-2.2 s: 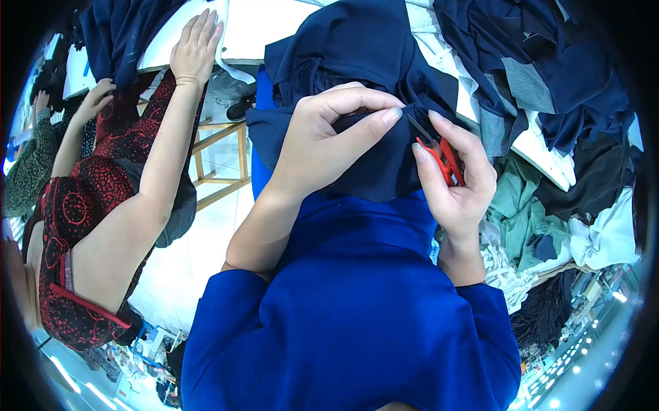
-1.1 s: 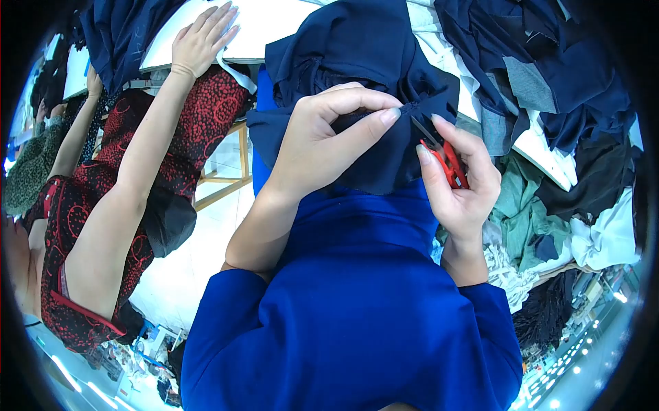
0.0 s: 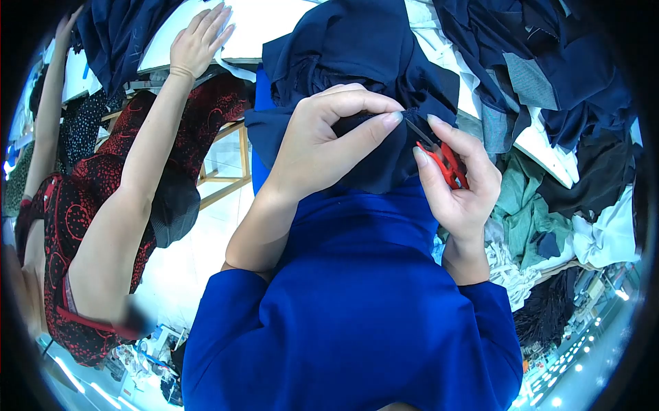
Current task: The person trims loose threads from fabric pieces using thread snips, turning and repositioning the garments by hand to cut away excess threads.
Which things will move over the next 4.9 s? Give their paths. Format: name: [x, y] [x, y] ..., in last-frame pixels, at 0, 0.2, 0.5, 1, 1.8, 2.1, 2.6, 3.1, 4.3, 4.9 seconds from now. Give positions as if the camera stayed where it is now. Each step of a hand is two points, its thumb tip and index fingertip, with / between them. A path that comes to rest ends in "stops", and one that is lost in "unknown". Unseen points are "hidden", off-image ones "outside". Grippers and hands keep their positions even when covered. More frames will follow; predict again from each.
red thread snips: [443, 157] [443, 160] [438, 172] [443, 160] [450, 133] [463, 129] [446, 160] [451, 149] [461, 162] [485, 160]
navy garment: [352, 62] [351, 65] [343, 71] [345, 73] [350, 74] [342, 74] [348, 68] [350, 67] [354, 86] [352, 95]
left hand: [394, 123]/[400, 113] [392, 126]/[399, 118] [387, 131]/[394, 121] [391, 136]/[400, 126] [406, 147]/[419, 136] [397, 136]/[407, 127] [395, 132]/[412, 122] [391, 131]/[415, 125] [393, 141]/[413, 149] [405, 165]/[421, 178]
right hand: [424, 155]/[435, 123] [423, 155]/[434, 124] [417, 152]/[418, 132] [422, 153]/[438, 124] [420, 131]/[422, 118] [447, 144]/[462, 108] [421, 154]/[439, 118] [431, 141]/[442, 110] [428, 161]/[450, 117] [447, 139]/[438, 133]

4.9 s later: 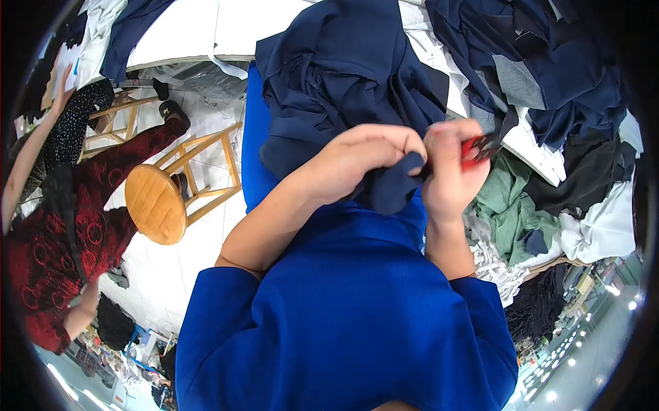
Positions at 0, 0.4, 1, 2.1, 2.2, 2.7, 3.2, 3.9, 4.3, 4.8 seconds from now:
red thread snips: [478, 150] [455, 160] [446, 156] [445, 181] [445, 182] [451, 160] [418, 154] [434, 136] [505, 135] [449, 139]
navy garment: [352, 87] [350, 78] [341, 72] [336, 67] [335, 67] [339, 69] [341, 72] stops
left hand: [402, 155]/[417, 167] [390, 141]/[408, 148] [383, 136]/[400, 129] [386, 140]/[391, 117] [386, 142]/[393, 117] [388, 140]/[391, 127] [379, 127]/[380, 115] [383, 132]/[388, 119] [388, 142]/[392, 130] [382, 132]/[383, 121]
right hand: [441, 131]/[433, 125] [424, 139]/[416, 115] [416, 141]/[407, 118] [412, 144]/[423, 138] [413, 144]/[424, 138] [413, 140]/[432, 121] [398, 159]/[409, 131] [415, 147]/[429, 119] [500, 113]/[491, 113] [419, 122]/[423, 105]

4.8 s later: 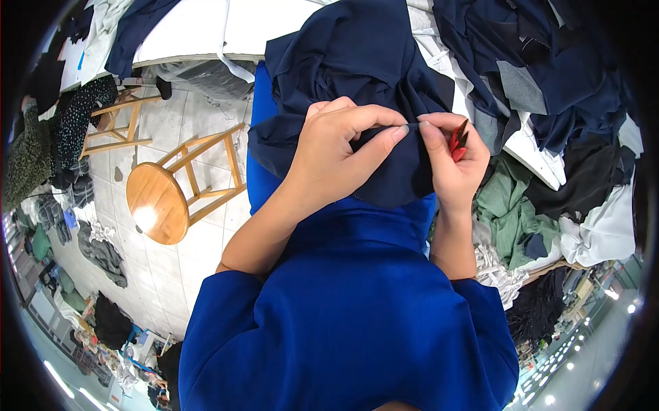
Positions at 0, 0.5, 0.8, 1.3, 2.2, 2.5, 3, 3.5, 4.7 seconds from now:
red thread snips: [457, 143] [480, 118] [455, 116] [402, 118] [418, 124] [440, 142] [474, 115] [377, 98] [410, 52]
navy garment: [357, 77] [363, 86] [348, 83] [345, 53] [345, 60] [344, 60] [355, 88] [341, 86] hidden
left hand: [393, 135]/[394, 124] [279, 56]/[291, 67] [285, 64]/[294, 58] [357, 89]/[370, 82] [362, 98]/[374, 88] [367, 102]/[376, 94] [314, 75]/[318, 68] [326, 103]/[327, 88] outside
right hand: [428, 125]/[432, 109] [486, 101]/[469, 104] [452, 101]/[447, 98] [382, 122]/[388, 74] [396, 123]/[405, 75] [396, 124]/[412, 94] [481, 88]/[466, 91] [345, 127]/[369, 82] [403, 41]/[403, 51]

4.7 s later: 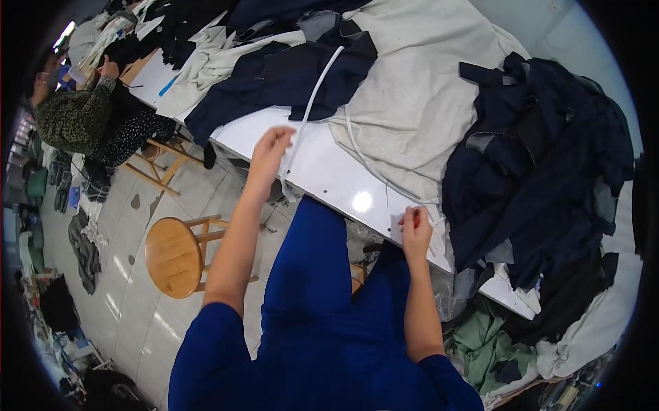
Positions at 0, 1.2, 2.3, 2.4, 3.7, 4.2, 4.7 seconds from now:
red thread snips: [416, 218] [401, 221] [502, 271] [502, 267] [420, 243] [547, 220] [506, 162]
navy garment with grey facing: [283, 77] [283, 77] [356, 155] [357, 157] [329, 206] stops
long white fabric strip: [313, 95] [296, 85] [457, 213] [458, 216] [367, 144] [491, 112] [476, 127]
left hand: [289, 134]/[295, 131] [216, 50]/[221, 49] [383, 166]/[375, 132] [391, 180]/[380, 151] [297, 134]/[290, 141] outside [334, 58]/[323, 41]
right hand: [413, 208]/[411, 216] [392, 217]/[402, 215] [505, 251]/[503, 255] [503, 252]/[503, 253] [409, 243]/[419, 236] [545, 196]/[544, 203] [488, 151]/[491, 147]

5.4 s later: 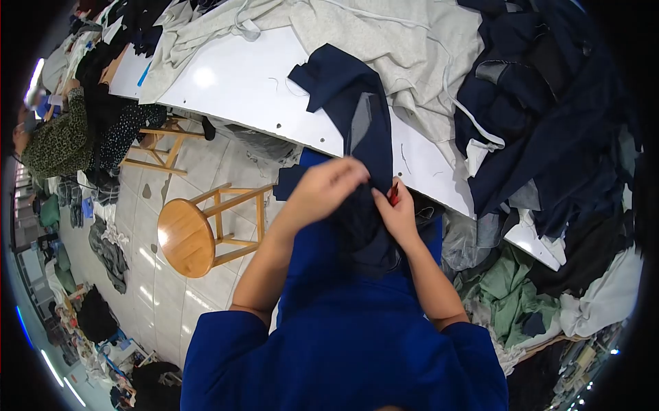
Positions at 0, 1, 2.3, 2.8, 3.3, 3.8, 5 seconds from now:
red thread snips: [393, 193] [354, 294] [447, 228] [437, 238] [433, 236] [432, 238] [438, 239]
navy garment with grey facing: [360, 149] [370, 224] [366, 238] [365, 238] [364, 239] [364, 240] [364, 245]
left hand: [358, 176]/[361, 171] [414, 187]/[417, 168] [412, 206]/[419, 202] stops
right hand: [373, 192]/[382, 189] [348, 296]/[347, 284] [435, 235]/[447, 206] [423, 238]/[437, 216] [419, 236]/[433, 214] [418, 237]/[430, 216] [428, 226]/[437, 213]

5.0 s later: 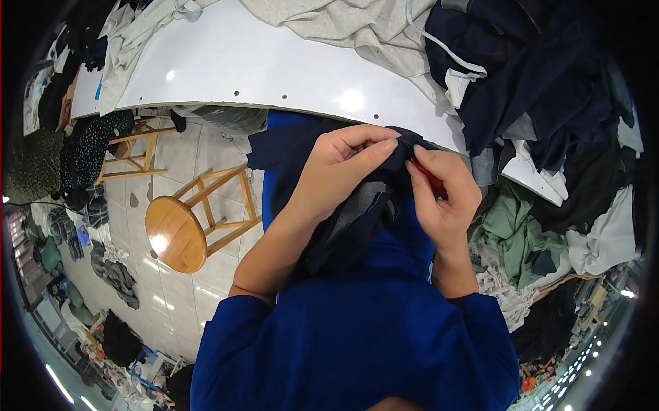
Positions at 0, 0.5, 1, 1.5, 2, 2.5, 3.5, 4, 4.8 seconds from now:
red thread snips: [430, 178] [430, 177] [431, 176] [436, 169] [460, 154] [448, 137] [414, 183] [413, 187] [413, 189]
navy garment with grey facing: [352, 200] [352, 201] [352, 202] [356, 204] [352, 222] [344, 229] [340, 236] [339, 234] [339, 240]
left hand: [388, 145]/[399, 137] [389, 145]/[398, 138] [390, 145]/[397, 136] [394, 147]/[403, 139] [407, 180]/[416, 171] [388, 179]/[398, 166] [383, 165]/[388, 153] [378, 160]/[383, 150] [376, 161]/[384, 153]
right hand: [416, 165]/[424, 148] [414, 169]/[426, 150] [416, 168]/[426, 148] [420, 168]/[435, 142] [433, 151]/[435, 148] [436, 148]/[427, 121] [396, 189]/[422, 145] [392, 188]/[413, 158] [392, 186]/[410, 161]

